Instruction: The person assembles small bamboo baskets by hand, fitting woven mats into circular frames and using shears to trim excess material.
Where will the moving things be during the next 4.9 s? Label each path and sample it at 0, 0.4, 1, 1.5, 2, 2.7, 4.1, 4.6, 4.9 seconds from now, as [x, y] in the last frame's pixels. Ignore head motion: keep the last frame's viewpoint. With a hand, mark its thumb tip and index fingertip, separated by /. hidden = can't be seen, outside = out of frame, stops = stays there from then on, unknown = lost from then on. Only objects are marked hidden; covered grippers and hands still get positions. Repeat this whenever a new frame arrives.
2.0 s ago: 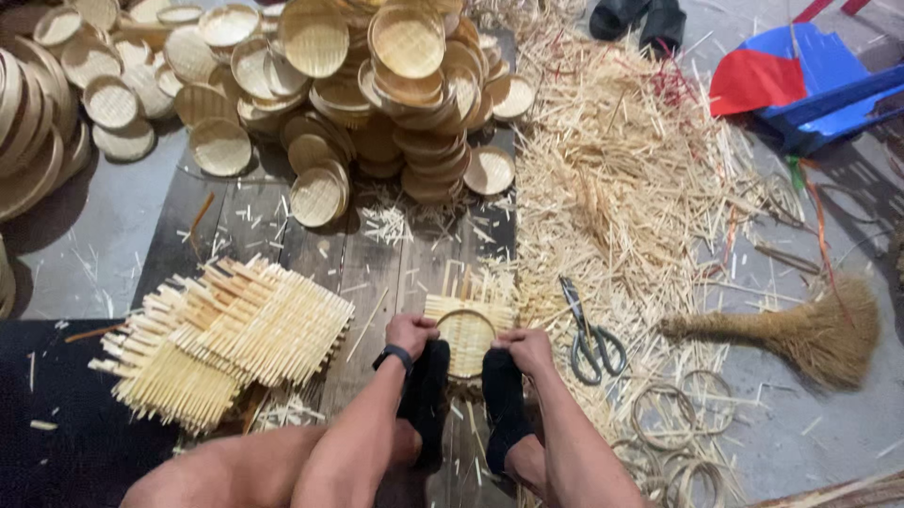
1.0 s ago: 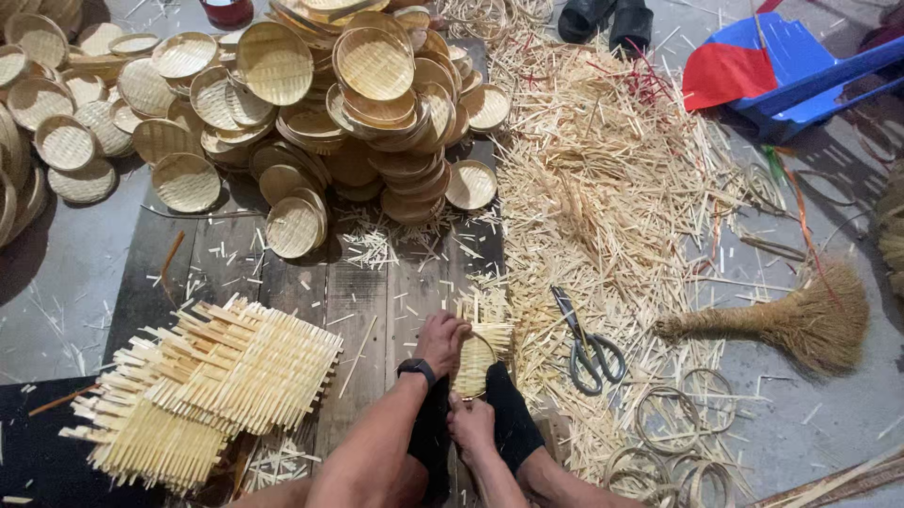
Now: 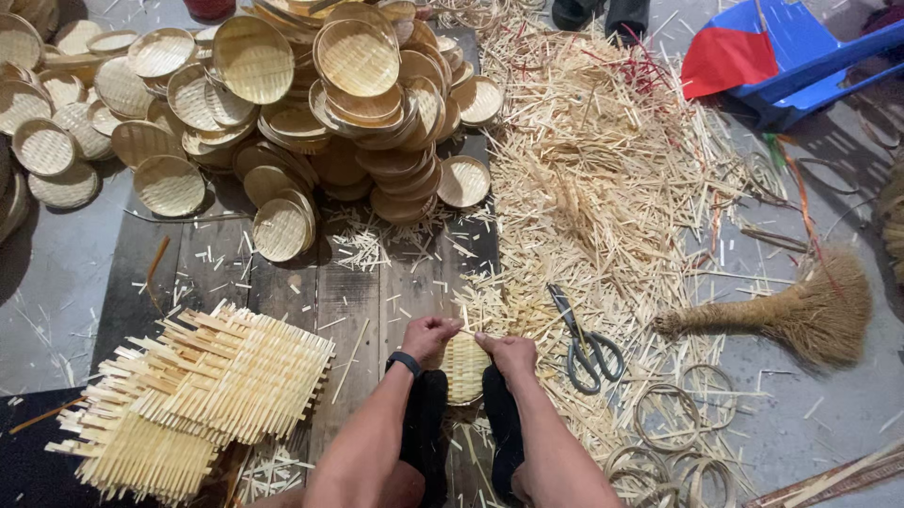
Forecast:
metal shears: [582, 343] [582, 343] [582, 343] [582, 343] [573, 337] [609, 288] [523, 346] [527, 341] [521, 337]
small woven bamboo basket: [465, 363] [458, 365] [458, 360] [442, 374] [445, 370] [448, 373] [458, 347] stops
round wooden mold with handle: hidden hidden hidden [445, 373] [448, 370] [452, 374] [461, 349] stops
left hand: [456, 322]/[455, 327] [432, 334]/[427, 351] [445, 346]/[441, 336] [443, 420]/[454, 406] [444, 389]/[446, 349] [453, 393]/[450, 355] [469, 359]/[454, 331] [464, 366]/[461, 335] [461, 368]/[468, 339]
right hand: [478, 339]/[492, 358] [474, 337]/[491, 356] [517, 311]/[520, 315] [581, 361]/[584, 360] [572, 389]/[573, 372] [597, 304]/[617, 312] [525, 378]/[536, 366] [534, 364]/[545, 358] [526, 362]/[537, 356]

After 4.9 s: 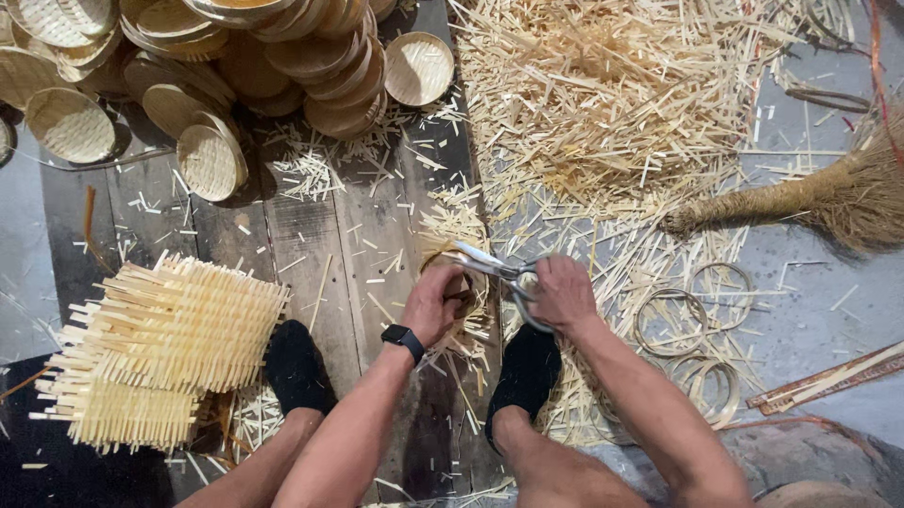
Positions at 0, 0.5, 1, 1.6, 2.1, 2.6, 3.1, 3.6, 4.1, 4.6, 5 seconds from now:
metal shears: [511, 277] [514, 273] [522, 278] [525, 278] [522, 275] [519, 276] [525, 281] [580, 250] [585, 261] stops
small woven bamboo basket: [453, 281] [452, 283] [451, 285] [449, 288] [447, 288] [447, 292] [451, 293] [455, 291] [469, 308] [463, 301] [457, 300]
round wooden mold with handle: [458, 285] [456, 283] [455, 287] [452, 290] [450, 289] [453, 295] [456, 297] [453, 291] [469, 307] [463, 294] [457, 296]
left hand: [454, 301]/[459, 269] [457, 297]/[459, 271] [445, 307]/[457, 271] [448, 307]/[445, 273] [459, 306]/[456, 277] [445, 311]/[454, 278] [448, 305]/[467, 283] [465, 304]/[438, 263] [444, 291]/[437, 282] [432, 296]/[442, 305] [437, 315]/[441, 317]
right hand: [531, 285]/[545, 276] [538, 279]/[548, 276] [543, 284]/[555, 279] [548, 282]/[559, 268] [539, 280]/[551, 265] [535, 287]/[553, 271] [548, 286]/[561, 279] [577, 282]/[605, 254] [493, 289]/[495, 289] [490, 308]/[489, 312] [482, 313]/[485, 322]

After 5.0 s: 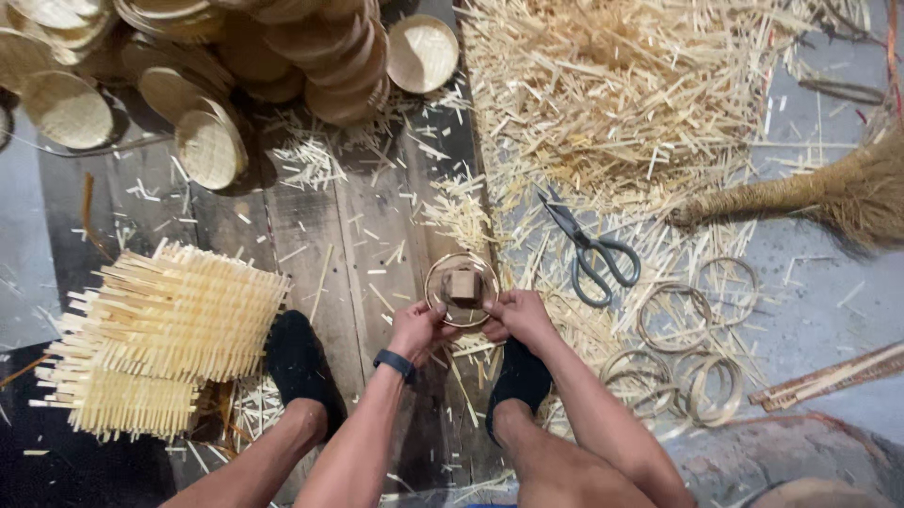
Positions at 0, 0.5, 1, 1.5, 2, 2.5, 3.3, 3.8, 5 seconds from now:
small woven bamboo basket: [462, 291] [474, 318] [471, 319] [467, 298] [324, 124] hidden hidden hidden hidden
round wooden mold with handle: [462, 286] [476, 339] [473, 338] [482, 316] [494, 314] [473, 307] [441, 292] [441, 290] hidden
square woven bamboo mat: [226, 317] [226, 317] [226, 317] [226, 317] [226, 317] [226, 317] [216, 306] [281, 278] [443, 282]
left hand: [441, 305]/[446, 307] [467, 319]/[475, 300] [463, 316]/[469, 300] [455, 292]/[461, 282] [265, 109]/[278, 120] [438, 279]/[437, 281] [195, 344]/[180, 346] [246, 291]/[238, 291] [414, 292]/[406, 283]
right hand: [487, 304]/[489, 313] [486, 321]/[477, 298] [481, 318]/[474, 299] [471, 328]/[482, 309] [513, 316]/[504, 311] [500, 312]/[495, 297] [458, 302]/[456, 294] [480, 283]/[484, 268] [476, 284]/[481, 271]

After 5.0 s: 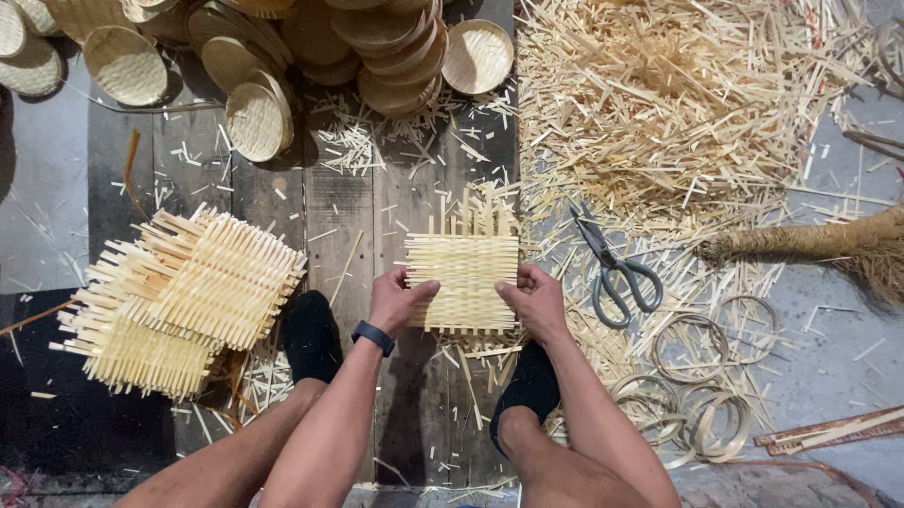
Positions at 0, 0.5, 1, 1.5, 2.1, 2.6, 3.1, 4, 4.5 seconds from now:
thin bamboo ring: [689, 350] [689, 350] [725, 353] [749, 367] [549, 444] [502, 453] [466, 375] [447, 362] [440, 324]
left hand: [435, 284]/[427, 275] [433, 286]/[424, 275] [415, 286]/[395, 271] [450, 276]/[439, 259] [515, 311]/[528, 338] [469, 282]/[476, 341] [431, 266]/[448, 281] [442, 262]/[430, 282] [411, 247]/[421, 270]
right hand: [498, 284]/[504, 272] [499, 290]/[513, 278] [742, 340]/[759, 339] [739, 347]/[742, 349] [533, 352]/[531, 335] [493, 351]/[495, 345] [554, 296]/[530, 302] [503, 270]/[516, 295] [520, 270]/[494, 280]

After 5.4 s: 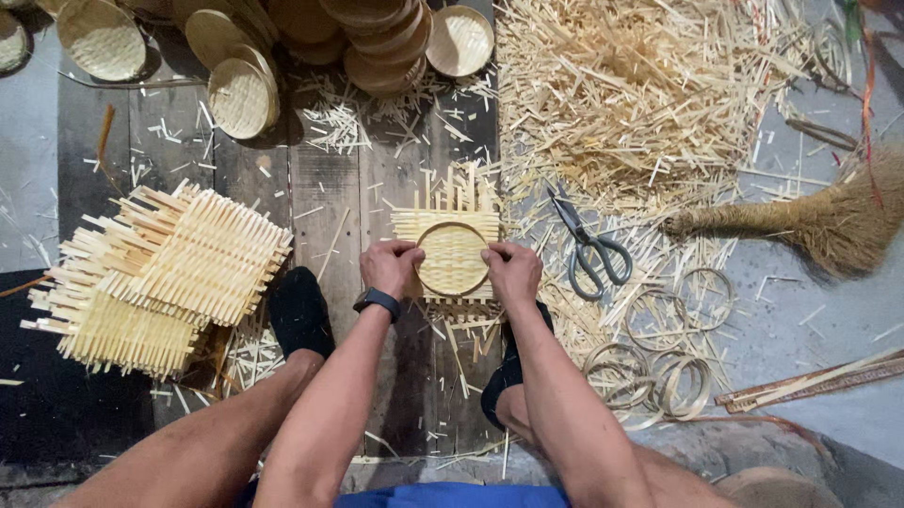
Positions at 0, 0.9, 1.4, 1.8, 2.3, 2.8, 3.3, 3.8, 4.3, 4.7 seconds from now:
metal shears: [588, 246] [588, 246] [588, 246] [588, 246] [588, 246] [588, 246] [588, 246] [582, 248] [572, 269] [537, 287]
round wooden mold with handle: hidden hidden hidden hidden hidden hidden hidden [450, 260] [467, 234] [467, 242]
square woven bamboo mat: [451, 253] [451, 253] [451, 253] [452, 240] [466, 253] [462, 256] [456, 259] [450, 264] [466, 236] [469, 246]
thin bamboo ring: [452, 258] [449, 261] [445, 259] [451, 251] [464, 258] [461, 260] [456, 258] [449, 263] [465, 237] [468, 246]
left hand: [418, 252]/[411, 243] [416, 258]/[407, 247] [416, 249]/[410, 249] [430, 232]/[426, 223] [457, 222]/[458, 221] [455, 221]/[449, 225] [453, 236]/[448, 224] [450, 295]/[460, 280] [459, 257]/[456, 216] [475, 250]/[456, 222]
right hand: [486, 252]/[493, 245] [481, 251]/[487, 246] [480, 251]/[487, 245] [472, 256]/[473, 270] [453, 288]/[450, 306] [480, 239]/[485, 245] [591, 216]/[598, 216] [592, 291]/[604, 278] [574, 302]/[583, 297] [531, 305]/[552, 295]

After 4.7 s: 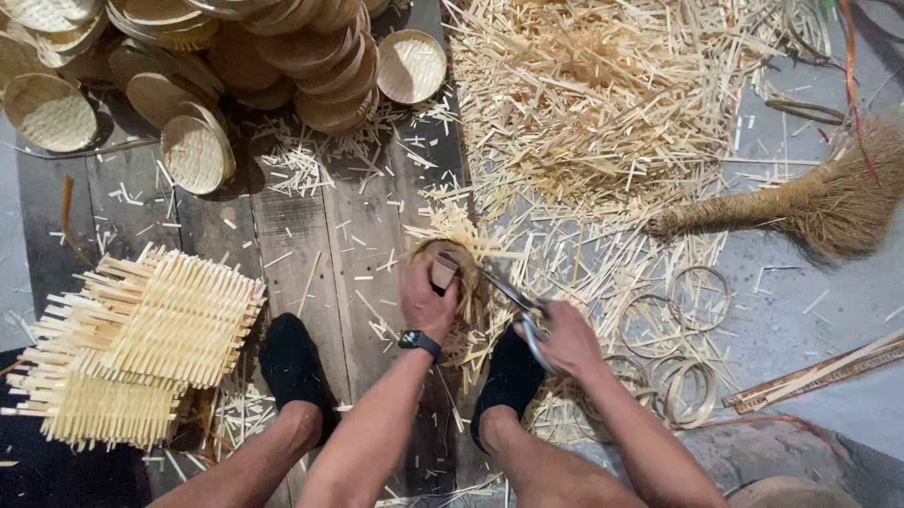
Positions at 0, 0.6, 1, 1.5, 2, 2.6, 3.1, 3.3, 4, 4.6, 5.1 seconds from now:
metal shears: [525, 308] [514, 279] [515, 275] [510, 271] [514, 272] [515, 272] [519, 273] [504, 268] [517, 272] [519, 277] [589, 259]
round wooden mold with handle: [444, 271] [453, 273] [453, 277] [454, 276] [451, 279] [450, 273] [449, 277] [448, 278] [447, 281] [446, 285] [444, 298]
square woven bamboo mat: [445, 275] [453, 274] [452, 276] [451, 277] [448, 277] [447, 274] [445, 275] [445, 278] [447, 278] [446, 281] [444, 297]
thin bamboo ring: [445, 275] [453, 274] [452, 276] [452, 277] [448, 276] [447, 274] [446, 275] [445, 278] [447, 278] [446, 281] [444, 297]
left hand: [454, 278]/[429, 253] [459, 288]/[446, 255] [446, 290]/[452, 255] [463, 287]/[446, 258] [448, 290]/[462, 267] [449, 291]/[452, 257] [446, 295]/[454, 264] [441, 292]/[460, 266] [440, 295]/[448, 265] [444, 299]/[453, 274] [431, 274]/[424, 269]
right hand: [517, 329]/[542, 314] [529, 296]/[548, 282] [525, 289]/[546, 273] [528, 287]/[545, 273] [531, 282]/[545, 271] [529, 279]/[547, 273] [528, 283]/[552, 276] [514, 283]/[539, 268] [532, 281]/[548, 266] [546, 282]/[551, 280] [547, 291]/[562, 276]

